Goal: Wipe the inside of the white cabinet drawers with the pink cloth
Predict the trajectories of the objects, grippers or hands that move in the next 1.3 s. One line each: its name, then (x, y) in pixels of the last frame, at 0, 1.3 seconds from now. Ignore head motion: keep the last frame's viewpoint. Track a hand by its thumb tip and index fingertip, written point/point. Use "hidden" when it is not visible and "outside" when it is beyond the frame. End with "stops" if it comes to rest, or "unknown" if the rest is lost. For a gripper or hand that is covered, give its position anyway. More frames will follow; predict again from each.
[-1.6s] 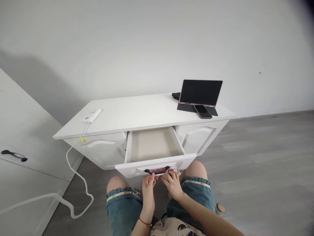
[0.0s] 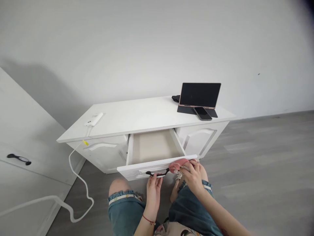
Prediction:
white drawer with black handle: (156, 165) (154, 153)
left hand: (155, 175)/(154, 177) (153, 158)/(151, 160)

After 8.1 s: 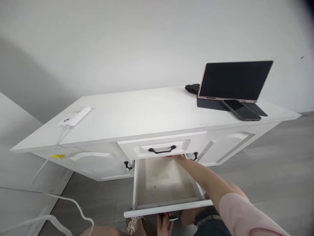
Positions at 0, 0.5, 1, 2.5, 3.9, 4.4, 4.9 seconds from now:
pink cloth: hidden (171, 170) (177, 193) (149, 223) (156, 228) (155, 225) (199, 223)

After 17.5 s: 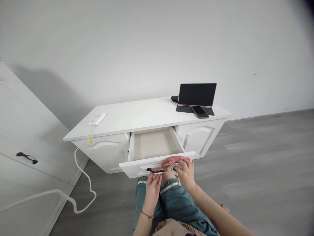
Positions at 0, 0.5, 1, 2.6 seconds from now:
pink cloth: (172, 163) (155, 169) (135, 175) (191, 163)
white drawer with black handle: (156, 162) (156, 161) (157, 160) (154, 144)
left hand: (158, 176)/(155, 173) (156, 179)/(153, 175) (131, 194)/(129, 195) (153, 148)/(153, 149)

